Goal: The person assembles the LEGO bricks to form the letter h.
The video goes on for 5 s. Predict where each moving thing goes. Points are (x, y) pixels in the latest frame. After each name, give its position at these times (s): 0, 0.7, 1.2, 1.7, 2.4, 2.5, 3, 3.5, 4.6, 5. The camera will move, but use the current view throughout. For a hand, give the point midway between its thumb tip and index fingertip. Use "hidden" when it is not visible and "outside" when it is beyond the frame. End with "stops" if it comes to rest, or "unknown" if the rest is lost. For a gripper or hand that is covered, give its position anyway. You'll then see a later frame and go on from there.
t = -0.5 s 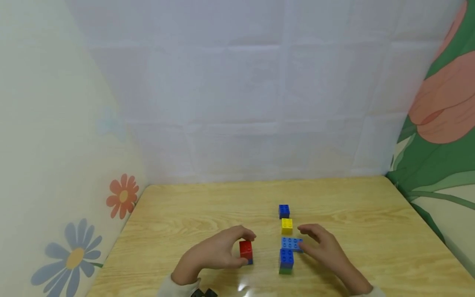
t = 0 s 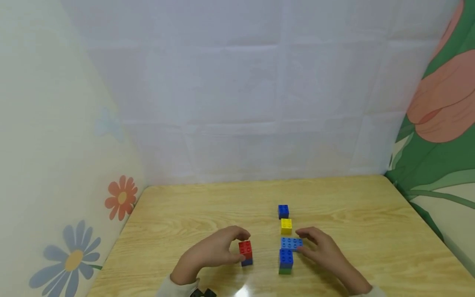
red and blue brick stack: (246, 252) (246, 252) (247, 252) (250, 252) (252, 252) (253, 252) (254, 252) (260, 256) (267, 262) (267, 262)
long light blue brick: (292, 243) (292, 244) (292, 243) (292, 243) (293, 231) (292, 231) (281, 228) (276, 243) (275, 249) (275, 249)
left hand: (233, 244) (233, 245) (235, 246) (237, 246) (239, 247) (239, 247) (241, 248) (247, 250) (253, 254) (253, 254)
right hand: (280, 238) (280, 240) (279, 242) (279, 241) (280, 229) (280, 229) (269, 227) (263, 241) (262, 248) (262, 248)

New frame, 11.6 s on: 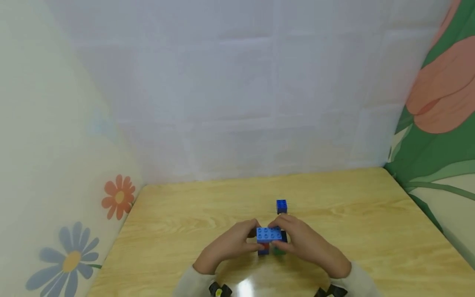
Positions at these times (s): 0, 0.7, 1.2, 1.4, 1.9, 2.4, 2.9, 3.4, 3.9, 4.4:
yellow square brick: (284, 220) (284, 220) (284, 220) (284, 220) (285, 220) (284, 220) (283, 214) (276, 215) (268, 220) (264, 219)
blue and green brick stack: (279, 249) (281, 245) (281, 245) (281, 245) (281, 245) (281, 245) (281, 245) (281, 245) (279, 242) (277, 239)
right hand: (254, 235) (272, 210) (270, 217) (270, 218) (270, 217) (270, 217) (269, 211) (262, 213) (255, 217) (251, 216)

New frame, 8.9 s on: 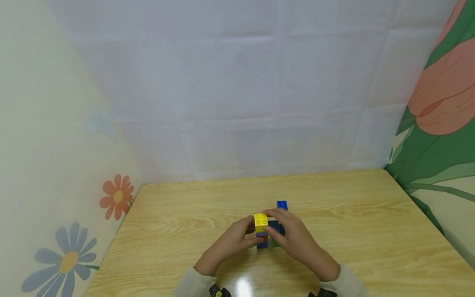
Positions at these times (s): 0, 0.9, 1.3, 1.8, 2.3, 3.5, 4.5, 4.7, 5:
right hand: (246, 219) (247, 218) (247, 218) (247, 218) (246, 218) (267, 202) (268, 205) stops

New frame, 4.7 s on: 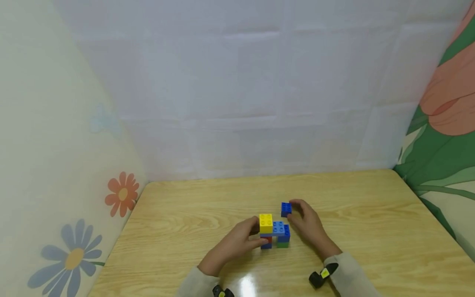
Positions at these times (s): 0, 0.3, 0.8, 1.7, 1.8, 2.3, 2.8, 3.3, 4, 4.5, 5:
dark blue square brick: (286, 209) (287, 210) (288, 205) (278, 202) (276, 205) (267, 212) (268, 215) stops
right hand: (273, 206) (273, 206) (275, 201) (267, 198) (265, 201) (255, 207) (254, 209) (253, 210) stops

